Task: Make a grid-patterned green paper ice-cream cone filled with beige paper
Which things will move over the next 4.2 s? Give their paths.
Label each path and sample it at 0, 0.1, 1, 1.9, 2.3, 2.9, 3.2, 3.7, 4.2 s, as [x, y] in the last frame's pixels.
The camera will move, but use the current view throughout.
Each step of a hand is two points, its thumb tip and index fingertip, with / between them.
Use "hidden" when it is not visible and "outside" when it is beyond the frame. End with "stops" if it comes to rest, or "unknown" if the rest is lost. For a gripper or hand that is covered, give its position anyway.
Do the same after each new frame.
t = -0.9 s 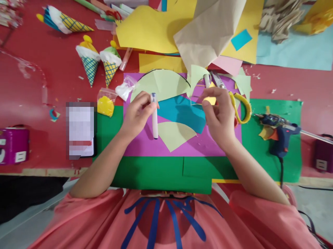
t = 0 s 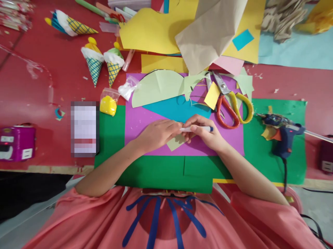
white marker with blue end: [196, 129] [196, 129] [203, 137] [208, 118] [209, 117] [216, 121] [216, 121] [203, 123] [198, 120]
small fan-shaped light green paper: [175, 140] [175, 140] [174, 133] [186, 133] [188, 129] [189, 130] [188, 128] [187, 133] [186, 134]
left hand: [180, 132]/[181, 130] [181, 133]/[183, 130] [185, 142]/[186, 137] [179, 147]/[191, 142] [186, 153]/[190, 141] [183, 153]/[191, 143] [182, 148]/[191, 139] [175, 140]/[179, 132] [174, 139]/[177, 131]
right hand: [189, 127]/[185, 127] [190, 127]/[186, 128] [192, 137]/[189, 140] [202, 115]/[194, 108] [202, 114]/[195, 105] [208, 112]/[200, 113] [209, 112]/[200, 113] [189, 119]/[188, 118] [182, 116]/[188, 123]

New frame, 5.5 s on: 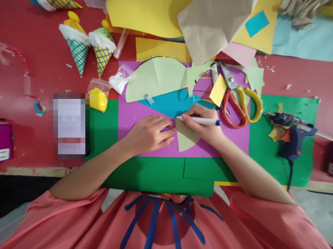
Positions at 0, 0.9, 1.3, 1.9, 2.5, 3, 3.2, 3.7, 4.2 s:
white marker with blue end: [199, 120] [199, 122] [199, 124] [200, 129] [200, 133] [200, 138] [200, 140] [200, 142] [200, 146]
left hand: [171, 136]/[174, 131] [165, 125]/[176, 118] stops
right hand: [182, 116]/[185, 121] [182, 118]/[186, 125] [182, 120]/[188, 127] [182, 125]/[186, 131] [181, 130]/[186, 135] [182, 134]/[186, 139] [182, 135]/[186, 140] [182, 139]/[188, 145] [181, 144]/[189, 150]

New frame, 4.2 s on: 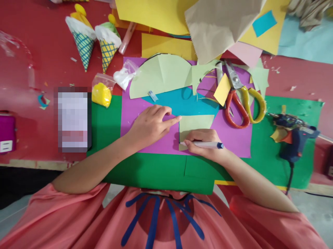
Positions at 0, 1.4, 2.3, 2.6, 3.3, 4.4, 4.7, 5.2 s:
white marker with blue end: [202, 145] [209, 120] [205, 123] [205, 123] [206, 127] [205, 144] [205, 147] [205, 151]
right hand: [184, 142]/[191, 148] [191, 114]/[192, 119] [189, 117]/[191, 121] [189, 118]/[191, 123] [189, 123]/[193, 130] [188, 138]/[193, 145] [188, 142]/[193, 150] [187, 147]/[196, 154]

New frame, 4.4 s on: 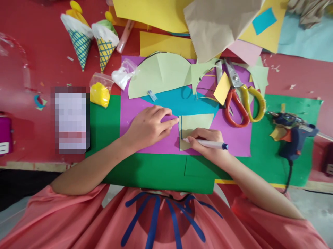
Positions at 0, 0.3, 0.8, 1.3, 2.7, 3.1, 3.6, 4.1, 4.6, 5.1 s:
white marker with blue end: [205, 143] [205, 147] [205, 150] [218, 136] [208, 111] [208, 111] [207, 112] [223, 115] [210, 119] [209, 121]
left hand: [170, 125]/[177, 121] [170, 125]/[177, 120] [170, 125]/[178, 120] [169, 125]/[177, 119] [176, 136]/[185, 130] [175, 133]/[180, 128] [175, 132]/[180, 127] [173, 130]/[182, 125] stops
right hand: [188, 138]/[193, 145] [188, 141]/[193, 149] [187, 147]/[196, 154] [201, 130]/[199, 137] [189, 106]/[198, 115] [189, 106]/[197, 115] [189, 109]/[198, 117] [197, 109]/[199, 118] [194, 114]/[192, 117] [193, 115]/[192, 119]

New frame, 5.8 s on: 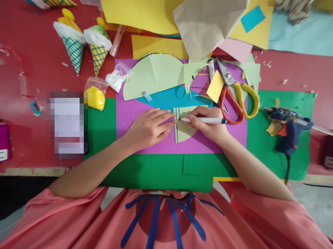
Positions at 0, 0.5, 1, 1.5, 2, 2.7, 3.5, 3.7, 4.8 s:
white marker with blue end: [203, 120] [206, 122] [203, 123] [203, 124] [203, 124] [203, 128] [202, 130] [202, 130] [206, 119]
small fan-shaped light green paper: [186, 124] [186, 124] [186, 116] [186, 116] [186, 116] [186, 116] [186, 116] [186, 116] [186, 132]
left hand: [168, 128]/[177, 123] [168, 128]/[177, 123] [167, 126]/[175, 119] [167, 126]/[174, 119] [167, 126]/[175, 119] [168, 129]/[175, 119] [169, 129]/[176, 119] [169, 129]/[175, 119] [171, 137]/[180, 131]
right hand: [187, 116]/[188, 121] [187, 120]/[191, 128] [186, 118]/[189, 125] [187, 122]/[189, 129] [186, 122]/[190, 129] [186, 127]/[192, 135] [186, 132]/[192, 138] [187, 132]/[192, 138] [190, 113]/[190, 120]

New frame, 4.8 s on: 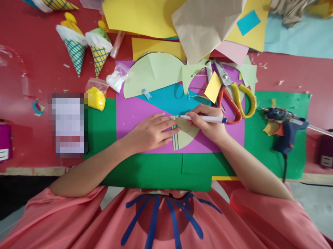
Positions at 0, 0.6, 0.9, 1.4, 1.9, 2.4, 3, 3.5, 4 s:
small fan-shaped light green paper: [184, 131] [184, 132] [184, 132] [184, 132] [183, 126] [183, 126] [183, 126] [183, 120] [183, 120]
left hand: [170, 137]/[179, 131] [170, 138]/[178, 131] [170, 137]/[178, 131] [170, 137]/[178, 130] [169, 132]/[176, 124] [169, 132]/[177, 125] [169, 132]/[177, 124] [167, 129]/[177, 121] [168, 128]/[177, 120]
right hand: [189, 113]/[188, 120] [186, 114]/[187, 120] [187, 114]/[188, 120] [187, 116]/[188, 123] [186, 115]/[187, 121] [185, 116]/[187, 122] [185, 120]/[190, 127] stops

